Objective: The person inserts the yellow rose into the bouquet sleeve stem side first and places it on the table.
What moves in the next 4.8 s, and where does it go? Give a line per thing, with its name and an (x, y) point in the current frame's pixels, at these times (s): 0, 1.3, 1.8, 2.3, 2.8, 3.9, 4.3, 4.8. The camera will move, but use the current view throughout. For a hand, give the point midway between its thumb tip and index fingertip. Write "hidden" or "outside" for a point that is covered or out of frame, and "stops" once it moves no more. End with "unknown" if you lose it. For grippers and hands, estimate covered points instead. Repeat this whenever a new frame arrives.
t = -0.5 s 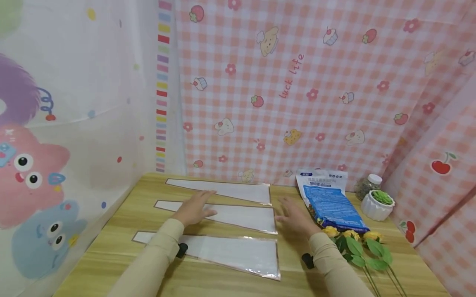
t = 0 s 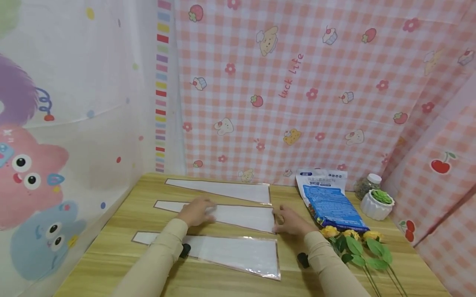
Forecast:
left hand: (216, 210) (214, 212) (214, 212) (241, 209) (246, 209) (259, 224) (250, 228) (249, 221)
right hand: (270, 216) (269, 206) (268, 202) (259, 208) (260, 206) (254, 212) (255, 214) (252, 216)

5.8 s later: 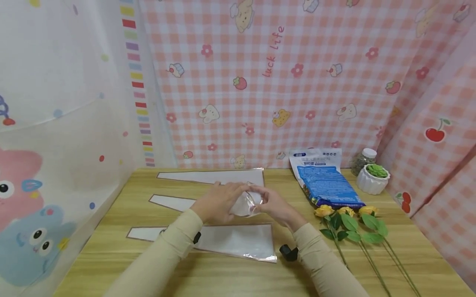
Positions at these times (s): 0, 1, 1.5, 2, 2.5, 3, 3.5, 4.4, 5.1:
yellow rose with stem: (379, 232) (379, 232) (379, 232) (379, 232) (380, 232) (386, 229) (390, 223) (386, 202) (376, 193)
right hand: (247, 193) (327, 204) (372, 209) (380, 227) (373, 234) (381, 230) (387, 222) (380, 202) (370, 189)

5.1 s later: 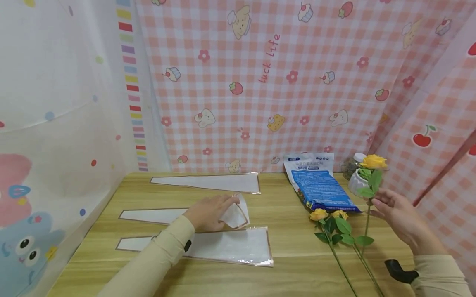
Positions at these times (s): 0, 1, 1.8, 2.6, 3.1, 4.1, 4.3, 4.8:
yellow rose with stem: (370, 196) (360, 186) (345, 177) (330, 174) (322, 171) (314, 171) (312, 172) (303, 173)
right hand: (363, 193) (352, 184) (338, 177) (322, 174) (316, 169) (311, 167) (308, 168) (299, 170)

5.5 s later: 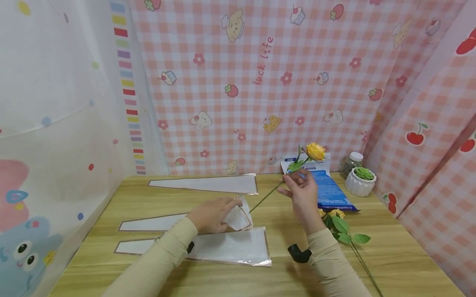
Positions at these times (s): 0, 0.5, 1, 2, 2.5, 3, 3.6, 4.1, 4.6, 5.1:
yellow rose with stem: (289, 176) (283, 176) (281, 178) (272, 184) (270, 186) (267, 188) (264, 190) (262, 191) stops
right hand: (286, 172) (281, 174) (277, 174) (270, 181) (267, 183) (265, 185) (262, 188) (259, 188) stops

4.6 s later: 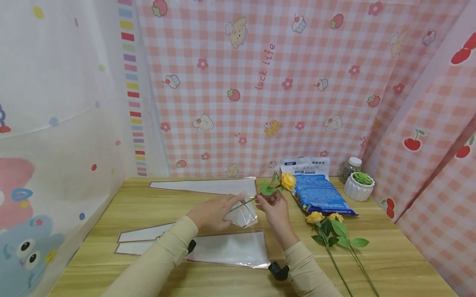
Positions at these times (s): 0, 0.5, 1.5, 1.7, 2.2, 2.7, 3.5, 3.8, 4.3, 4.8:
white tapered bouquet sleeve: (195, 224) (195, 224) (196, 224) (196, 224) (197, 224) (204, 217) (212, 214) stops
left hand: (239, 207) (239, 207) (240, 206) (240, 206) (242, 206) (240, 204) (225, 206) stops

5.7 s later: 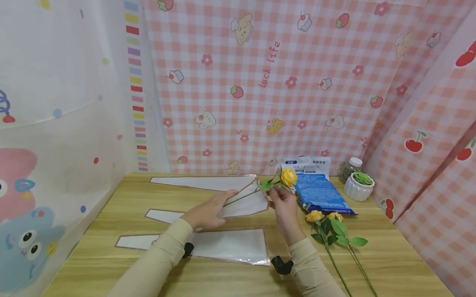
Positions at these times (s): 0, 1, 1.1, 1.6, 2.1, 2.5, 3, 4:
white tapered bouquet sleeve: (214, 210) (214, 211) (214, 210) (205, 209) (198, 211) (193, 213) (188, 209) (187, 210)
yellow rose with stem: (261, 189) (259, 187) (257, 187) (256, 188) (255, 188) (248, 193) (245, 193) (240, 196)
right hand: (267, 186) (279, 172) (277, 172) (279, 176) (278, 177) (272, 182) (269, 185) (267, 185)

